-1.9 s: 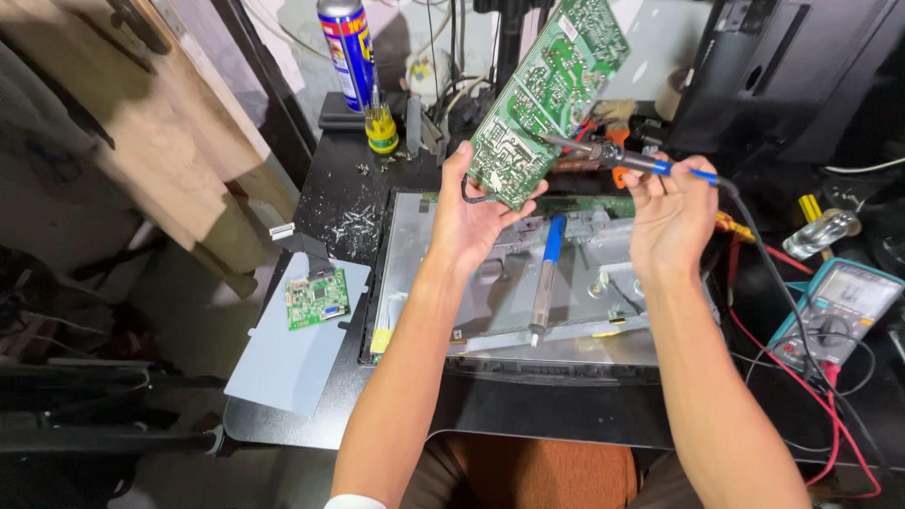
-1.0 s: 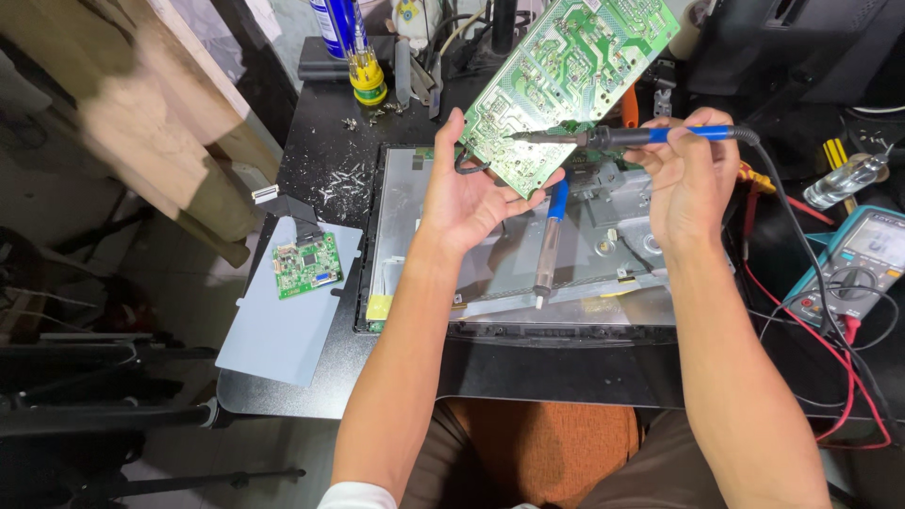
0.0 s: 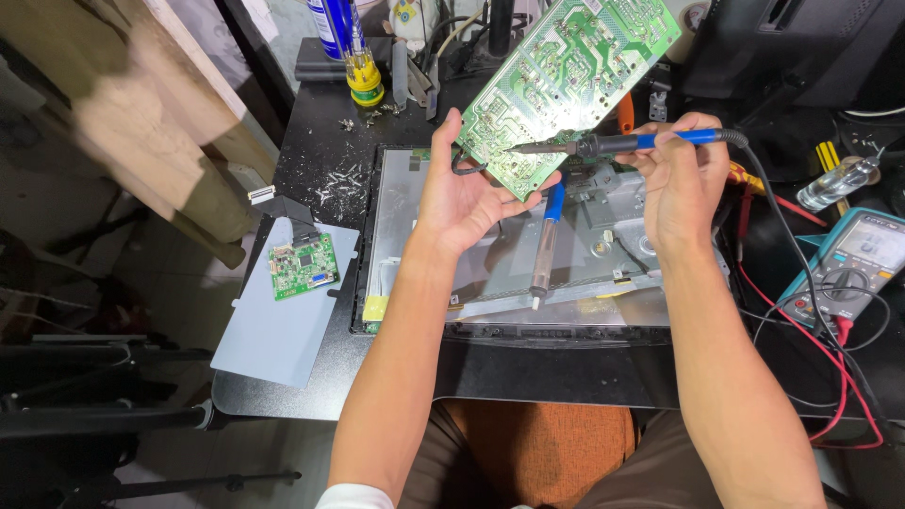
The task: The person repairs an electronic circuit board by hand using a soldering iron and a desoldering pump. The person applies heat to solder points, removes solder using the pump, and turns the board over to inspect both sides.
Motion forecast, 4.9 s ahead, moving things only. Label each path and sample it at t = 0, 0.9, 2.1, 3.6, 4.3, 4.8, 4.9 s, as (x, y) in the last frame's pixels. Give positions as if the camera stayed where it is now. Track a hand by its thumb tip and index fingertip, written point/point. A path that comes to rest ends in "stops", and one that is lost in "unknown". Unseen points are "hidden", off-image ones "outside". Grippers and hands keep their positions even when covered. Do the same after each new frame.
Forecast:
large green and orange circuit board: (567, 88) (567, 91) (567, 90) (624, 123) (637, 163) (622, 184) (620, 183)
blue-handled soldering iron: (622, 143) (616, 146) (618, 148) (778, 75) (785, 114) (765, 129) (768, 129)
left hand: (447, 109)/(521, 125) (449, 109)/(525, 125) (446, 108)/(520, 127) (486, 119)/(533, 147) (558, 234)/(550, 207) (558, 241)/(540, 215) (559, 245)/(543, 214)
right hand: (664, 134)/(678, 128) (657, 139)/(673, 134) (658, 140)/(673, 132) (699, 119)/(750, 117) (717, 155)/(752, 138) (683, 162)/(740, 146) (683, 164)/(745, 138)

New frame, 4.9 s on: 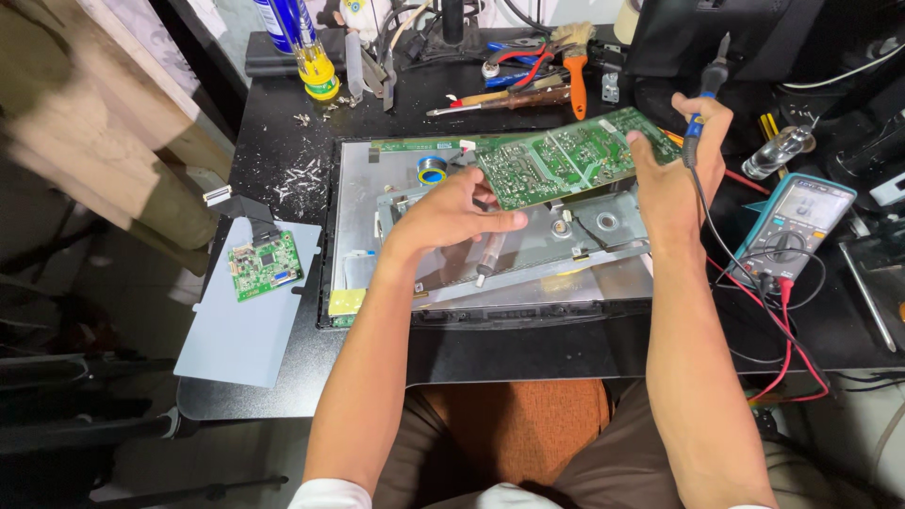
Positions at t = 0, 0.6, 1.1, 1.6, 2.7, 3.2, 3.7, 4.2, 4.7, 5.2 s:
blue-handled soldering iron: (707, 96) (709, 107) (708, 75) (636, 98) (620, 102) (625, 121) (619, 143) stops
small blue solder wire spool: (431, 170) (431, 170) (431, 170) (431, 170) (413, 146) (433, 146) (436, 175) (451, 191) (457, 189) (457, 180)
left hand: (517, 224)/(501, 195) (519, 210)/(498, 206) (516, 224)/(506, 200) (431, 145)/(416, 146) (431, 153)/(425, 126) (453, 161)/(449, 110) (462, 178)/(464, 157) (480, 188)/(477, 179) (491, 182)/(495, 168) (478, 188)/(482, 155)
right hand: (631, 136)/(685, 107) (622, 144)/(691, 113) (646, 122)/(677, 106) (647, 119)/(648, 96) (671, 94)/(645, 99) (671, 103)/(644, 118) (653, 122)/(641, 128) stops

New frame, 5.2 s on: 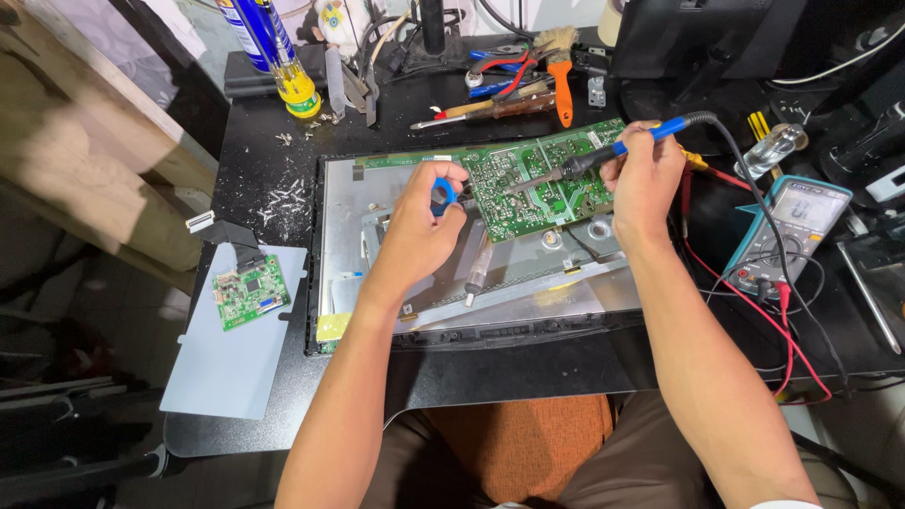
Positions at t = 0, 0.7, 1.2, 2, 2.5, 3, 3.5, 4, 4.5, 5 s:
left hand: (460, 207)/(461, 173) (467, 220)/(464, 185) stops

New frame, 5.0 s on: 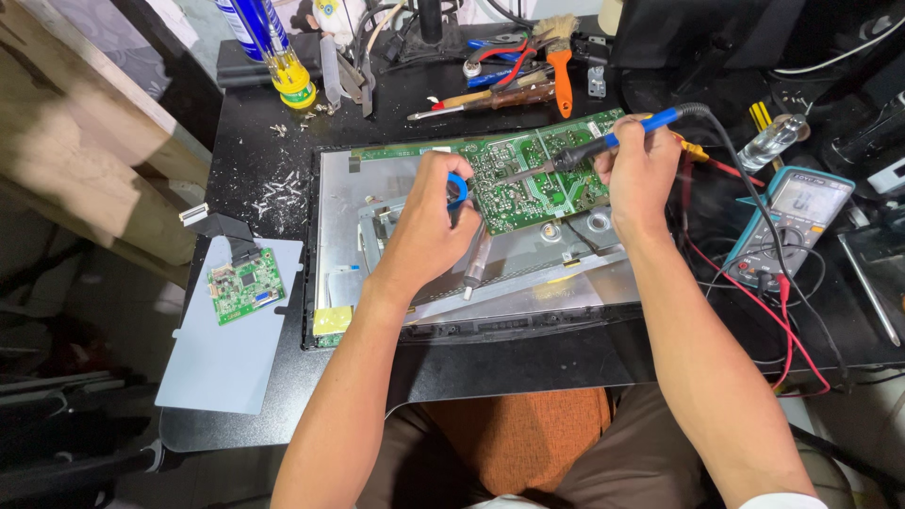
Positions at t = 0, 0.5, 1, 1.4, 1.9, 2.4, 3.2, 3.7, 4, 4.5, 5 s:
large green and orange circuit board: (544, 171) (544, 171) (544, 171) (541, 174) (548, 172) (551, 154) (534, 106) (534, 92) (529, 92) stops
blue-handled soldering iron: (591, 148) (596, 143) (652, 86) (643, 80) (647, 93) (666, 76) (655, 66) (686, 62) (697, 60) (703, 63) (699, 68)
small blue solder wire spool: (455, 189) (441, 183) (401, 173) (435, 224) (449, 238) (430, 259) stops
left hand: (471, 205)/(466, 171) (454, 190)/(451, 161) (416, 172)/(414, 149) (446, 245)/(451, 215) (461, 249)/(467, 218) (476, 202)/(470, 196) (422, 149)/(427, 125) (431, 157)/(422, 121) (427, 154)/(423, 127) (423, 151)/(417, 132) (431, 156)/(420, 142)
right hand: (625, 124)/(615, 128) (633, 120)/(624, 126) (656, 97)/(658, 71) (597, 125)/(614, 106) (584, 142)/(621, 112) (594, 127)/(635, 99) (540, 177)/(614, 112) (543, 162)/(626, 109) (552, 150)/(632, 106) (616, 116)/(660, 111) (615, 118)/(655, 117)

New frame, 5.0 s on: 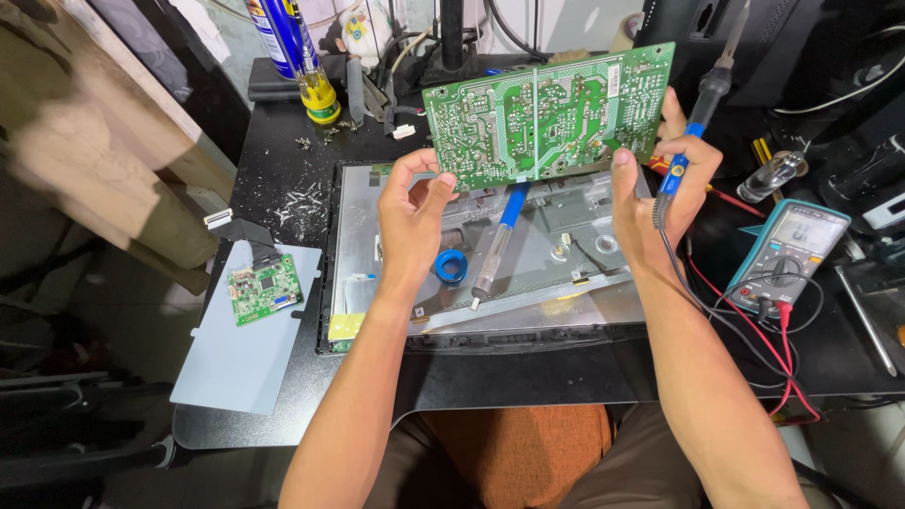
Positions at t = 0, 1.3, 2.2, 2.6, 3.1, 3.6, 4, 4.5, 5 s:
large green and orange circuit board: (546, 119) (553, 122) (564, 122) (585, 153) (587, 158) (582, 151) (571, 178) (566, 183) (566, 218)
blue-handled soldering iron: (703, 110) (706, 108) (714, 110) (719, 125) (722, 134) (719, 131) (699, 146) (700, 138) (679, 147)
left hand: (452, 176)/(443, 163) (460, 183)/(448, 168) (466, 187)/(453, 175) (474, 200)/(466, 194) (478, 201)/(472, 201) (480, 195)/(471, 179) (493, 215)/(480, 208) (483, 200)/(474, 222) (482, 227)/(482, 254)
right hand: (625, 151)/(662, 152) (615, 150)/(664, 151) (625, 151)/(673, 153) (682, 138)/(709, 142) (693, 144)/(720, 145) (687, 139)/(714, 138) (654, 145)/(679, 150) (657, 143)/(687, 152) (635, 147)/(667, 149)

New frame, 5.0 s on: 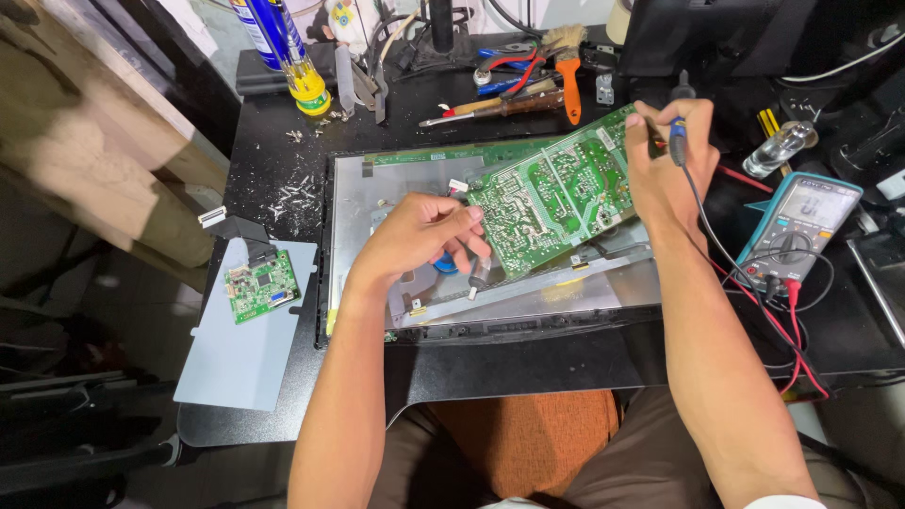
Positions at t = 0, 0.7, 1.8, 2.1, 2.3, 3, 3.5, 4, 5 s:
large green and orange circuit board: (561, 197) (570, 188) (582, 202) stops
blue-handled soldering iron: (680, 116) (678, 113) (666, 117) (669, 115) (675, 110) (681, 122) (671, 140) (659, 164) (604, 149)
small blue solder wire spool: (445, 260) (445, 260) (445, 260) (445, 260) (445, 260) (439, 210) (474, 162) (499, 158) (536, 169)
left hand: (475, 211)/(476, 238) (484, 212)/(476, 191) (508, 242)/(501, 208) (498, 260)/(498, 211) (461, 258)/(462, 227) (442, 225)/(444, 203) (479, 166)/(483, 154) (515, 172)/(519, 159) (552, 183)/(552, 158)
right hand: (633, 118)/(667, 118) (629, 123)/(666, 116) (614, 133)/(650, 120) (624, 126)/(652, 118) (660, 121)/(655, 112) (720, 135)/(693, 112) (711, 131)/(678, 136) (688, 146)/(665, 159) (561, 184)/(580, 183)

